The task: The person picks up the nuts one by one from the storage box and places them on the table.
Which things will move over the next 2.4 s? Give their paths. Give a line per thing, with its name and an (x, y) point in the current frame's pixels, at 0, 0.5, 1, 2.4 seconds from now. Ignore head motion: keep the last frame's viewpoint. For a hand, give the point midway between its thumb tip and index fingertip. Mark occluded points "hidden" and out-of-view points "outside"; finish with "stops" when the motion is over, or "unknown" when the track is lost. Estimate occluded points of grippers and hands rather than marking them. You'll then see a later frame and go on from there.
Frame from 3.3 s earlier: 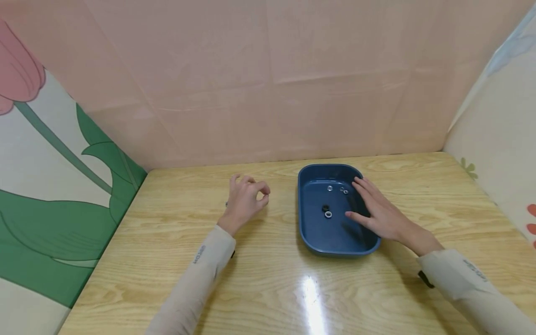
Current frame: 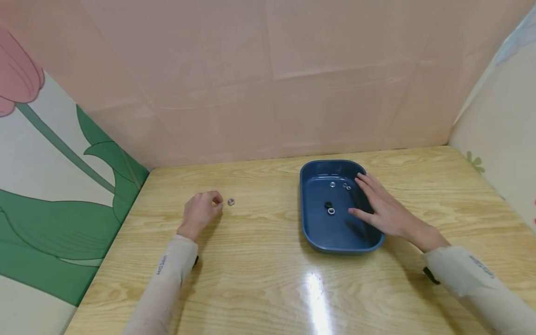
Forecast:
left hand: (231, 205) (227, 206) (226, 206) (232, 189)

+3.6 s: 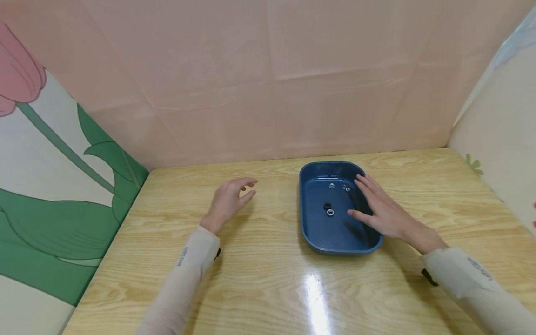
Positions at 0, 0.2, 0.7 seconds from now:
left hand: (266, 187) (271, 186) (279, 185)

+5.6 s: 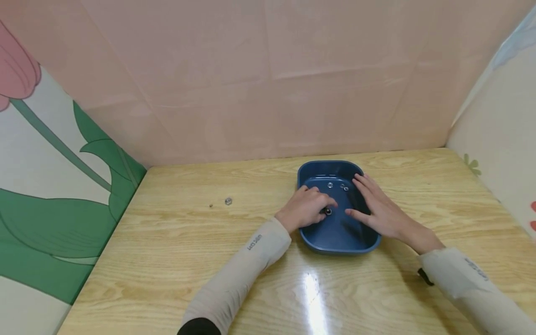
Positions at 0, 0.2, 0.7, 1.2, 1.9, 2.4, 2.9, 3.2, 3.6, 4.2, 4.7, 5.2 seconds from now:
large silver hex nut: (328, 211) (328, 211) (328, 211) (327, 212) (325, 213) (326, 208) (326, 206) (326, 202) (324, 198) (304, 188) (295, 184) (287, 183)
left hand: (343, 213) (342, 213) (342, 212) (340, 215) (338, 217) (341, 212) (342, 208) (340, 205) (338, 199) (318, 188) (308, 186) (301, 184)

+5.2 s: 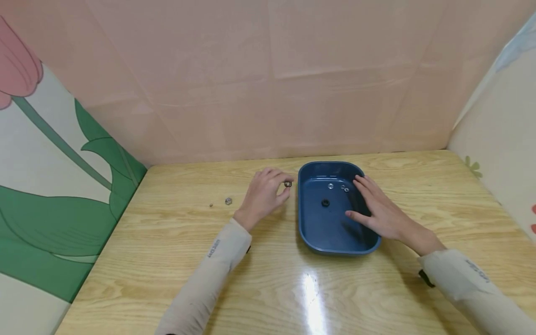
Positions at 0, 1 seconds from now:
large silver hex nut: (287, 183) (262, 185)
left hand: (301, 184) (277, 186)

